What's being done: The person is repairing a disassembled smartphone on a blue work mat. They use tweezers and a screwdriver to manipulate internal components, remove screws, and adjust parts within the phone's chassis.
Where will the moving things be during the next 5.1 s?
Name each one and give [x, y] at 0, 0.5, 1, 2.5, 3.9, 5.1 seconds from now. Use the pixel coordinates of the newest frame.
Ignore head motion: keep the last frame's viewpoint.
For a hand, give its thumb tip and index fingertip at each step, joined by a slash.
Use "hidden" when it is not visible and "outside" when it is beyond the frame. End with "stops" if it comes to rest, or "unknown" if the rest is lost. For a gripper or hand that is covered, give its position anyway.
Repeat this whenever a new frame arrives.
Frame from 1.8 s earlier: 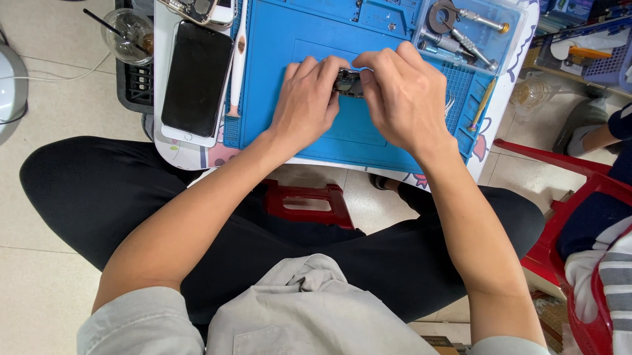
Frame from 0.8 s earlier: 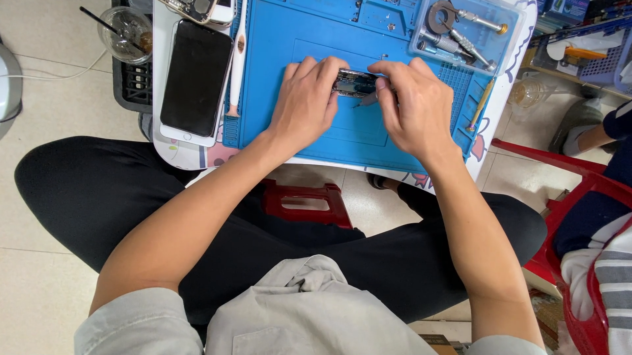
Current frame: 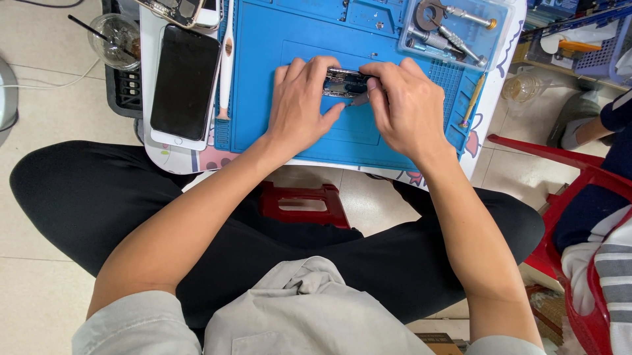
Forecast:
silver precision screwdriver: [361, 99] [427, 61] [411, 50] [469, 36] stops
metal tweezers: [430, 128] [430, 128] [430, 128] [430, 128] [430, 128] [392, 137]
left hand: [343, 105]/[337, 70] [343, 104]/[341, 68] [345, 103]/[338, 71] [332, 95]/[331, 66] stops
right hand: [377, 80]/[366, 73] [447, 41]/[429, 40] [427, 50]/[417, 44] [475, 37]/[471, 25] [444, 100]/[451, 84] [377, 125]/[368, 121]

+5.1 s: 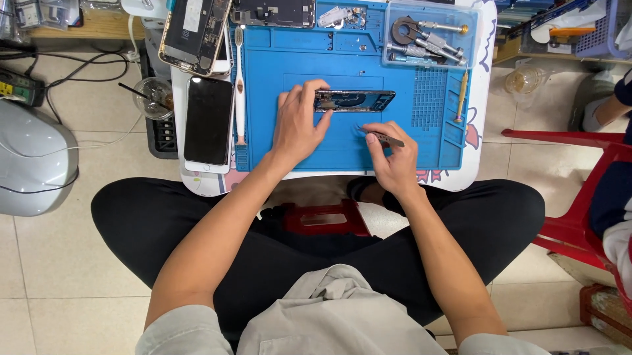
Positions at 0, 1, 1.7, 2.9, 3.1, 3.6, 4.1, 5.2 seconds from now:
metal tweezers: [381, 137] [369, 130] [369, 128] [369, 128] [368, 127] [444, 118] [439, 103] [415, 125]
right hand: [370, 131]/[362, 128] [356, 125]/[355, 125] [359, 125]/[357, 122] [359, 125]/[357, 122] [359, 125]/[356, 122] [434, 109]/[433, 105] [431, 96]/[431, 90] [427, 129]/[418, 113]

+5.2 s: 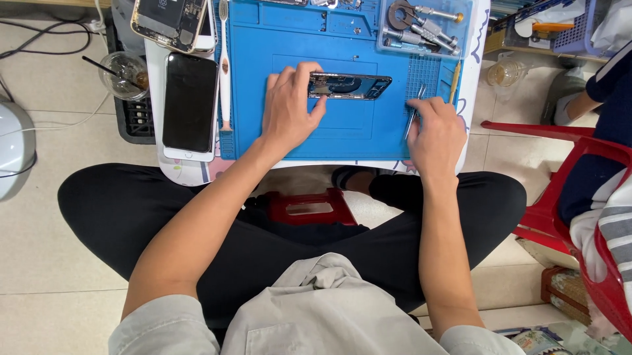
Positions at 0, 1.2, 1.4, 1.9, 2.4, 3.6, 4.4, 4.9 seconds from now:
opened smartphone chassis: [347, 86] [346, 87] [346, 87] [347, 86] [340, 86] [324, 85] [315, 84] [322, 85]
silver precision screwdriver: [434, 31] [431, 26] [432, 25] [449, 12] [351, 76] [323, 76] stops
metal tweezers: [413, 114] [411, 96] stops
left hand: [325, 96]/[320, 73] [316, 98]/[319, 75] [316, 98]/[320, 76] [312, 100]/[320, 73] [316, 100]/[321, 74] stops
right hand: [420, 119]/[411, 102] [437, 26]/[439, 23] [437, 28]/[441, 25] [445, 10]/[445, 8] [343, 79]/[345, 84] [326, 74]/[335, 77] [332, 76]/[331, 78] [342, 76]/[331, 70]

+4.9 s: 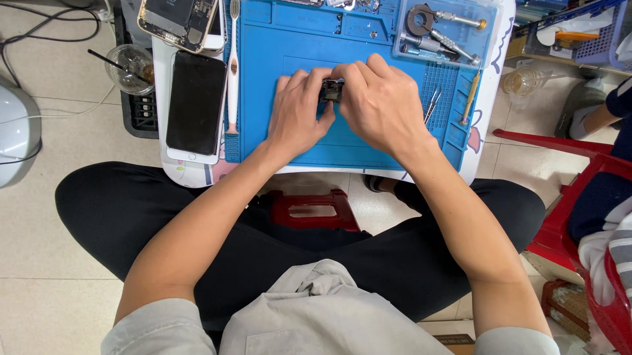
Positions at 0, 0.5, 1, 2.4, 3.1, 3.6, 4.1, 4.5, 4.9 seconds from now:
opened smartphone chassis: [334, 91] [333, 92] [333, 91] [359, 94] stops
silver precision screwdriver: [338, 81] [336, 82] [334, 82] [413, 51] [465, 34] [454, 36] stops
metal tweezers: [433, 106] [433, 106] [433, 106] [433, 106] [433, 106] [433, 106] [433, 106] [434, 120] [396, 147]
right hand: [356, 85]/[345, 78] [357, 89]/[346, 84] [348, 78]/[340, 79] [436, 36]/[422, 34] [477, 37]/[475, 28] [469, 42]/[465, 34] [433, 118]/[434, 106] [423, 128]/[421, 123] [384, 141]/[386, 130]

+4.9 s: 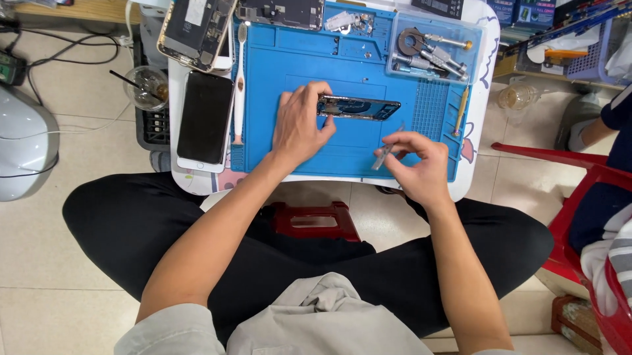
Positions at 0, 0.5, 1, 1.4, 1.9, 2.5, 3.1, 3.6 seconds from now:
metal tweezers: [385, 153] [372, 133] [362, 118] stops
right hand: [379, 150]/[380, 140] [360, 135]/[358, 129] [351, 119]/[353, 116] stops

